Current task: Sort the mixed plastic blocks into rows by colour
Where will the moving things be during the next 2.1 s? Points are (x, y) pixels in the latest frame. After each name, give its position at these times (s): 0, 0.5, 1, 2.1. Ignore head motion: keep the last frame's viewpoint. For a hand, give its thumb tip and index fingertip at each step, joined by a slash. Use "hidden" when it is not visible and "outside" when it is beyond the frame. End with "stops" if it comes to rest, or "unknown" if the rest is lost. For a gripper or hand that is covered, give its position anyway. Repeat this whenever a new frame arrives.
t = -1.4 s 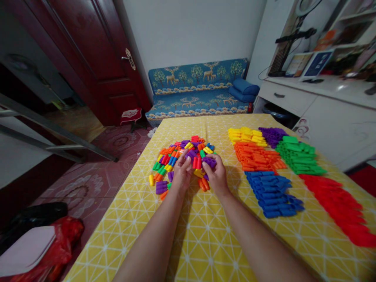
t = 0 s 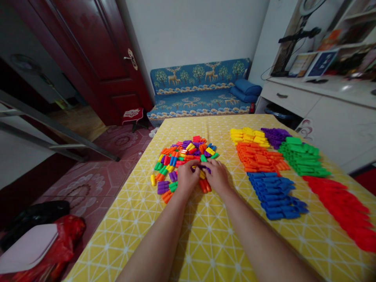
left hand: (197, 167)/(201, 163) (195, 161)/(194, 154) (202, 164)/(202, 158) (199, 163)/(202, 161)
right hand: (205, 169)/(200, 164) (207, 172)/(201, 173) (206, 165)/(206, 158) (208, 165)/(206, 159)

